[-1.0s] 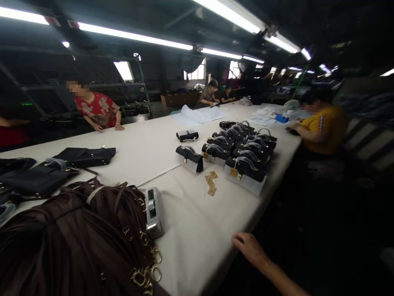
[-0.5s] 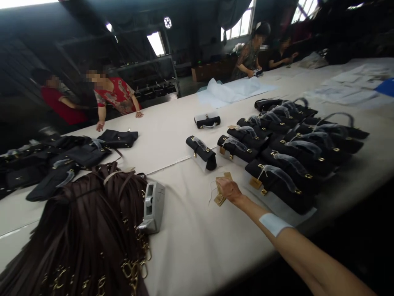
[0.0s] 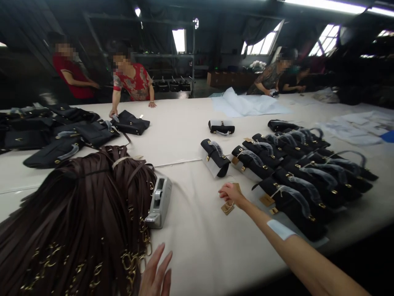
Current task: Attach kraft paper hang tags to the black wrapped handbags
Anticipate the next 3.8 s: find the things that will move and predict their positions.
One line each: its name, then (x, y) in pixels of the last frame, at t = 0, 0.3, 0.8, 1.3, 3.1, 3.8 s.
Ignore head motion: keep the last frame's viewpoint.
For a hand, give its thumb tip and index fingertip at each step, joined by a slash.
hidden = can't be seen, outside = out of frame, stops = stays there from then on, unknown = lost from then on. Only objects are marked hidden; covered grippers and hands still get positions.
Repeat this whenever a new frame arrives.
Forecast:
kraft paper hang tag: (227, 206) (216, 211) (226, 208) (228, 205) (223, 153) hidden
right hand: (222, 190)/(223, 191) (224, 200)/(226, 198) (232, 214)/(235, 214) (238, 207)/(240, 208) (212, 149)/(209, 149) (211, 149)/(209, 151)

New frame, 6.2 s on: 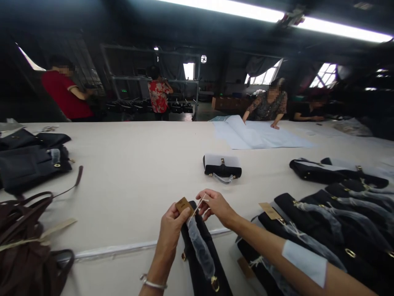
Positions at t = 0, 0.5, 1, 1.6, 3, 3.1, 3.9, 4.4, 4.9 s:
black handbag with wrapped handle: (202, 251) (194, 256) (202, 257) stops
black handbag with wrapped handle: (222, 168) (222, 168) (225, 166) (147, 255) hidden hidden hidden hidden hidden
kraft paper hang tag: (183, 206) (172, 192) (176, 218) hidden (179, 231) stops
left hand: (190, 207)/(187, 203) (175, 189)/(172, 190) (179, 226)/(175, 218) outside unknown
right hand: (200, 195)/(197, 200) (223, 187)/(222, 178) (221, 168)/(226, 171) (194, 210)/(215, 196) outside outside unknown

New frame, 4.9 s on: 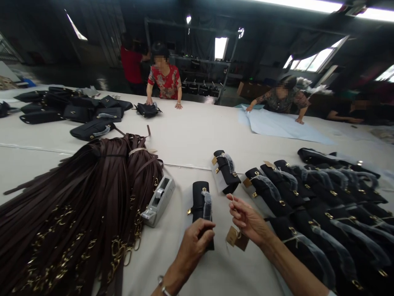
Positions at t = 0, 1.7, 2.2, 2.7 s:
kraft paper hang tag: (235, 237) hidden hidden (188, 189)

